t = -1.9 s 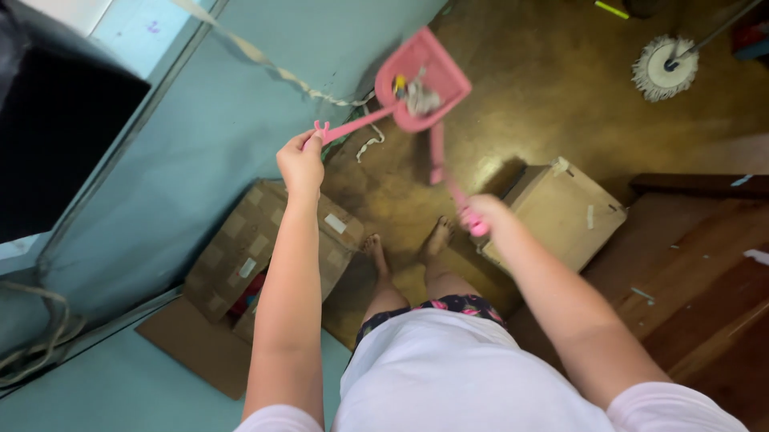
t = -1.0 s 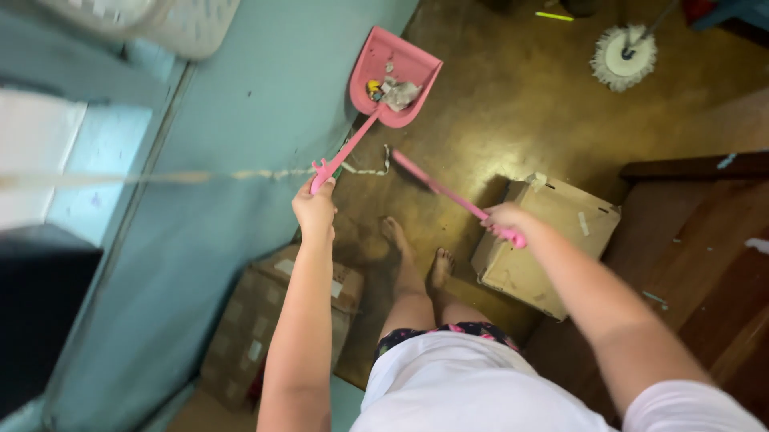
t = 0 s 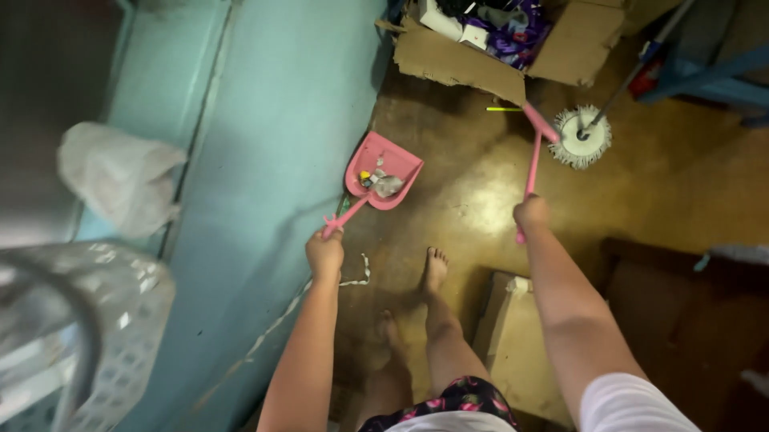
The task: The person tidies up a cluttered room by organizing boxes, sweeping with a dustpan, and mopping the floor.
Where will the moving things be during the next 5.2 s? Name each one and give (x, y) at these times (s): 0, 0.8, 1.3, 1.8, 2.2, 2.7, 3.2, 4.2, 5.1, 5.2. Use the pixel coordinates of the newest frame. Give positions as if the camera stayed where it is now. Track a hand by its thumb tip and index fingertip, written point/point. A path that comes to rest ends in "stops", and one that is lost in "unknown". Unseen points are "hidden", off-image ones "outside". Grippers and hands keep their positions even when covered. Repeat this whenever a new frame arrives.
pink long-handled dustpan: (382, 173) (361, 158) (349, 161) (346, 185) (355, 191) (357, 208) (361, 219) (363, 221) (338, 237) (334, 236)
pink broom: (535, 162) (447, 130) (434, 128) (461, 124) (437, 168) (430, 209) (505, 212) (432, 234) (441, 144) (439, 124)
left hand: (338, 225)/(334, 222) (329, 192)/(324, 189) (330, 196)/(327, 194) (324, 212)/(321, 209) (322, 222)/(319, 216) (323, 231)/(320, 226) (338, 233)/(325, 224) (341, 235)/(332, 226) (314, 281)/(311, 277) (314, 279)/(311, 275)
right hand: (521, 207)/(523, 199) (477, 169)/(477, 151) (463, 172)/(457, 158) (483, 168)/(483, 154) (493, 208)/(484, 191) (474, 252)/(469, 232) (508, 263)/(513, 246) (451, 279)/(453, 264) (464, 178)/(462, 176) (450, 158)/(452, 156)

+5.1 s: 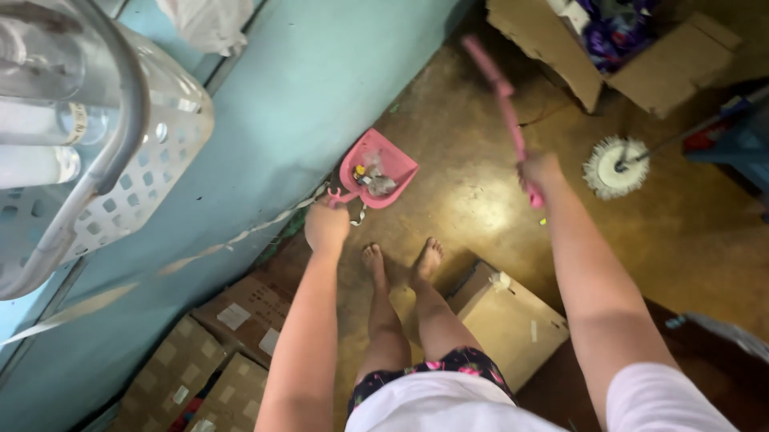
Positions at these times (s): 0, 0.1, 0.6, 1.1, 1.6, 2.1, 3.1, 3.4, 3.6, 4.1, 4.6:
pink long-handled dustpan: (377, 170) (375, 168) (368, 167) (365, 177) (362, 197) (326, 277) (312, 297) (305, 300) (296, 315) (303, 355) (300, 390)
pink broom: (511, 120) (516, 99) (494, 130) (444, 184) (430, 218) (484, 275) (398, 323) (415, 323) (385, 316) (386, 273) (397, 325)
left hand: (339, 203)/(335, 199) (340, 202)/(336, 197) (335, 192)/(335, 188) (338, 197)/(337, 193) (343, 214)/(337, 204) (289, 289)/(288, 279) (286, 305)/(282, 297) (293, 316)/(288, 309) (269, 343)/(271, 336) (271, 405)/(269, 396) outside/(274, 431)
right hand: (518, 164)/(516, 161) (511, 139)/(513, 137) (548, 168)/(540, 150) (493, 215)/(485, 199) (465, 245)/(463, 227) (485, 300)/(484, 292) (429, 353)/(429, 334) (424, 331)/(427, 328) (428, 338)/(424, 323) (414, 290)/(416, 272) (455, 344)/(453, 320)

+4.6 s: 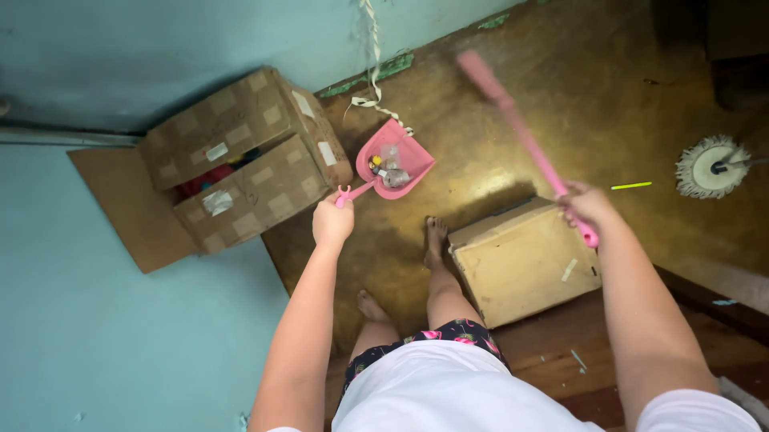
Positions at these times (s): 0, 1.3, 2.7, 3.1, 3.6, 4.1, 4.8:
pink long-handled dustpan: (393, 162) (372, 219) (301, 270) (288, 282) (284, 269) (297, 253) (297, 253)
pink broom: (526, 142) (468, 239) (293, 240) (240, 267) stops
left hand: (349, 199)/(342, 193) (316, 284)/(316, 277) (207, 341)/(206, 339) (174, 350)/(176, 351) (171, 349)/(160, 347) (201, 307)/(222, 299) (460, 189)/(463, 175)
right hand: (557, 200)/(558, 182) (430, 322)/(436, 307) (166, 367)/(167, 376) (126, 367)/(133, 383) (162, 345)/(170, 345) (174, 343)/(179, 338) (562, 225)/(538, 210)

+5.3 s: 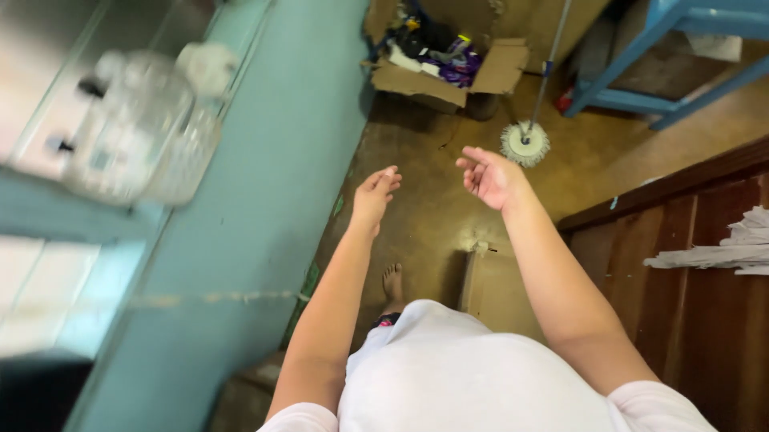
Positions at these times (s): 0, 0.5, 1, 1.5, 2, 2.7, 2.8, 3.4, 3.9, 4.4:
spin mop with blue grip: (548, 70) (548, 70) (548, 70) (548, 10) (551, 50) (502, 62) (482, 70) (409, 108) (387, 178) (419, 53)
left hand: (388, 173)/(394, 169) (478, 39)/(481, 41) outside outside outside (537, 14)/(527, 10) (509, 25)/(502, 21) (422, 73)/(416, 71) (408, 135)/(401, 138) (434, 12)/(427, 17)
right hand: (475, 152)/(460, 153) (569, 51)/(559, 54) outside outside outside outside outside outside (450, 52)/(445, 54) outside

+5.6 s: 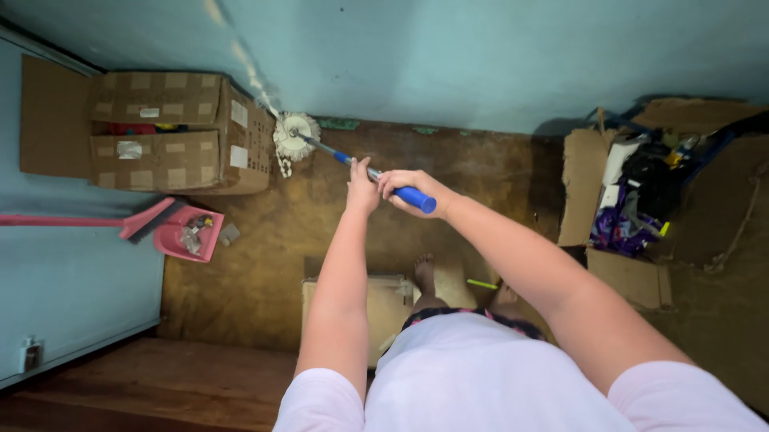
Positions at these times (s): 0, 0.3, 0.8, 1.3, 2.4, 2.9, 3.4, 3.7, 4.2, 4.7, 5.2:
spin mop with blue grip: (351, 162) (421, 175) (692, 250) (650, 268) (400, 260) (700, 316) (684, 319) (489, 296) (333, 299) (487, 299) (738, 293)
left hand: (380, 177)/(365, 157) (442, 187)/(435, 162) (716, 266)/(717, 249) (687, 269)/(687, 260) (428, 250)/(419, 243) outside/(762, 296) (721, 306)/(711, 295) (523, 274)/(518, 269) (372, 304)/(357, 279) (503, 271)/(496, 265) (721, 290)/(719, 283)
right hand: (391, 203)/(388, 200) (478, 215)/(475, 212) outside outside (462, 304)/(458, 304) outside outside (596, 311)/(580, 314) (377, 329)/(374, 329) (586, 340)/(580, 341) outside

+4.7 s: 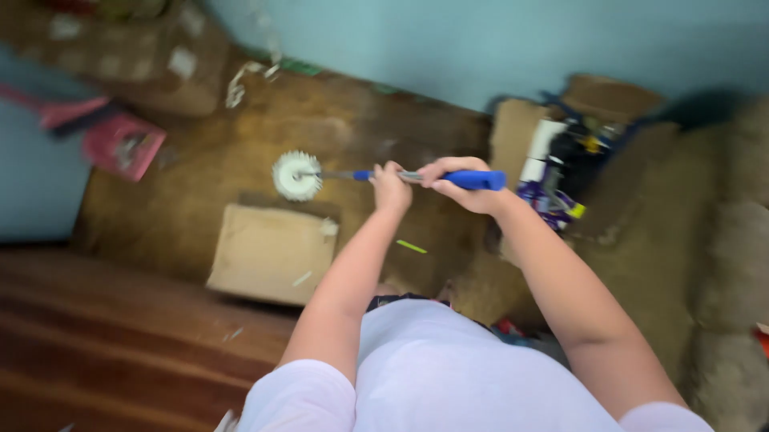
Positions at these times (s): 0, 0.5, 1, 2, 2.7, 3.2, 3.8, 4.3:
spin mop with blue grip: (373, 175) (592, 188) (490, 121) (397, 126) (530, 227) (355, 196) (376, 189) (392, 195)
left hand: (406, 176)/(400, 169) (591, 209)/(590, 202) (499, 146)/(496, 135) (419, 152)/(408, 147) (581, 243)/(580, 240) (394, 205)/(384, 191) (408, 231)/(408, 226) (415, 246)/(415, 243)
right hand: (437, 186)/(430, 187) (650, 233)/(645, 230) (524, 130)/(520, 132) (435, 155)/(433, 149) (681, 267)/(666, 267) (421, 216)/(414, 209) (461, 202)/(459, 201) (481, 208)/(477, 208)

